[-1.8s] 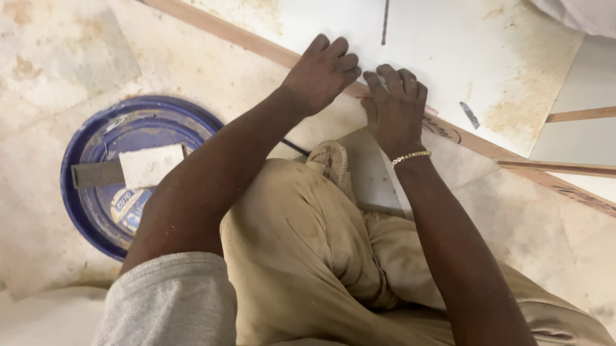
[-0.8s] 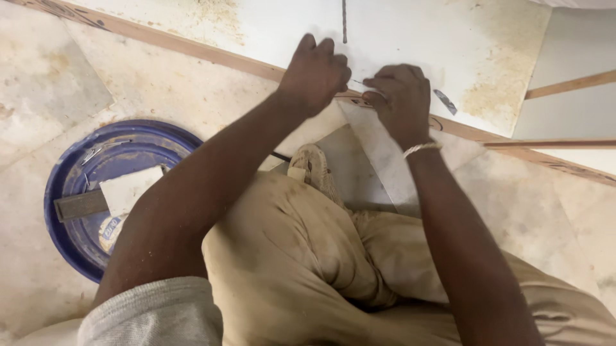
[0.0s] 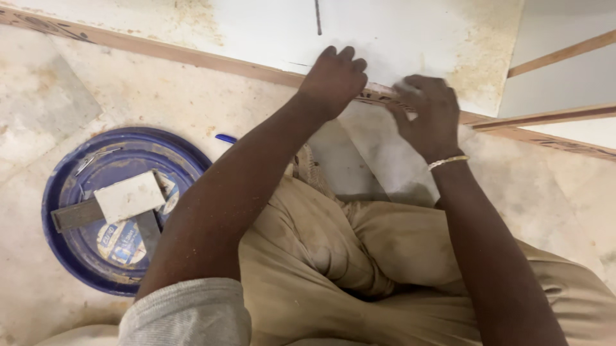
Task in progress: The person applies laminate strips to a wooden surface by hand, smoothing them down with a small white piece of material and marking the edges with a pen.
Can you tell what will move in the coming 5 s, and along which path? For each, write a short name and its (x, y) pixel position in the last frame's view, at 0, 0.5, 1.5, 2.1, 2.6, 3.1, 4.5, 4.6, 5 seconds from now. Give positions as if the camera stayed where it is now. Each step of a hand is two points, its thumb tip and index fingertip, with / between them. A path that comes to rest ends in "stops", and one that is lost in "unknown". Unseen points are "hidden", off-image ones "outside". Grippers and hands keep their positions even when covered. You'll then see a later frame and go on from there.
small white laminate chip with a dark back: (425, 93) (421, 94) (391, 91) (388, 95) (389, 96) (395, 93) (395, 94) (398, 96) (437, 87)
left hand: (343, 90)/(347, 88) (359, 91)/(353, 84) (356, 93)/(358, 82) (357, 96)/(357, 81) (360, 97)/(360, 84) (367, 88)/(366, 78) (390, 85)/(386, 92) (391, 85)/(386, 93) (375, 64)/(370, 59)
right hand: (391, 107)/(395, 91) (425, 104)/(431, 100) (393, 104)/(397, 90) (393, 106)/(395, 95) (395, 105)/(399, 97) (404, 100)/(407, 95) (408, 98)/(413, 79) (400, 107)/(407, 87) (438, 98)/(442, 86)

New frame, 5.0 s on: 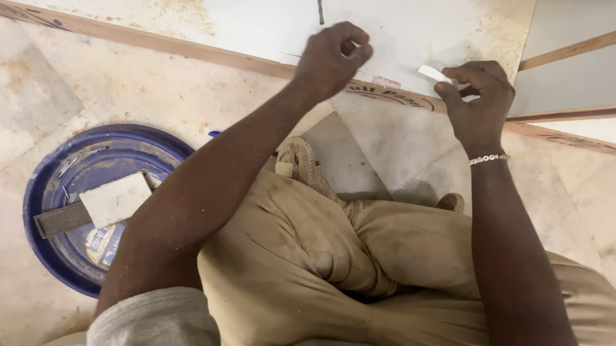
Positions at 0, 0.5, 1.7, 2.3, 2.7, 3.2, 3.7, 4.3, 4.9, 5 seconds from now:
small white laminate chip with a dark back: (435, 75) (400, 86) (384, 82) (384, 83) (383, 84) hidden hidden hidden hidden hidden
left hand: (370, 51)/(364, 45) (355, 66)/(354, 56) (370, 91)/(369, 79) (366, 95)/(361, 90) (362, 90)/(365, 86) (360, 84)/(364, 80) (375, 87)/(375, 81) (320, 72)/(323, 60) (311, 83)/(308, 71) (323, 88)/(324, 77)
right hand: (436, 87)/(442, 73) (407, 95)/(412, 82) (393, 90)/(396, 84) (394, 90)/(392, 87) (394, 88)/(393, 85) (393, 95)/(400, 72) (401, 91)/(401, 90) (368, 113)/(373, 74) (368, 96)/(370, 78) (369, 89)/(371, 80)

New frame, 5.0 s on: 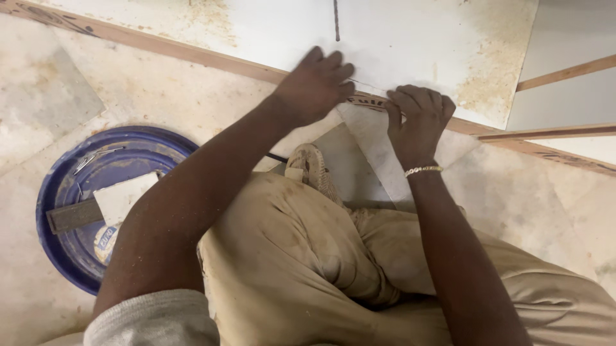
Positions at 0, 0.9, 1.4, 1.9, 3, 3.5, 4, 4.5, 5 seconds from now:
left hand: (342, 100)/(344, 89) (357, 97)/(366, 93) (338, 90)/(344, 84) (302, 80)/(298, 56) (325, 99)/(323, 85) (323, 95)/(323, 90) (323, 97)/(342, 75) (332, 82)/(338, 52) (329, 78)/(331, 55)
right hand: (387, 102)/(390, 94) (384, 92)/(383, 91) (380, 102)/(382, 87) (373, 99)/(375, 95) (375, 102)/(378, 71) (366, 97)/(367, 88) (374, 99)/(373, 93) (378, 97)/(376, 95) (371, 89)/(371, 85)

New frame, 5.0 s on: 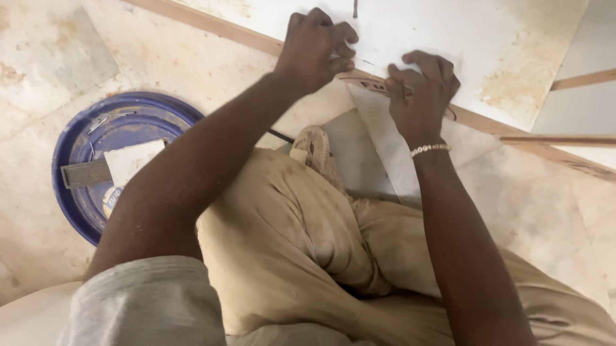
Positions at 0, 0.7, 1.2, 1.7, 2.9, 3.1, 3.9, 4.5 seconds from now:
left hand: (348, 65)/(352, 41) (347, 62)/(349, 38) (346, 74)/(353, 71) (353, 75)/(351, 74) (440, 107)/(437, 88) (322, 54)/(324, 49) (236, 47)/(257, 58) (220, 74)/(240, 42)
right hand: (391, 80)/(391, 76) (375, 80)/(378, 68) (382, 123)/(380, 70) (377, 131)/(389, 68) (471, 88)/(466, 69) (387, 112)/(405, 76) (246, 68)/(259, 95) (236, 131)/(209, 81)

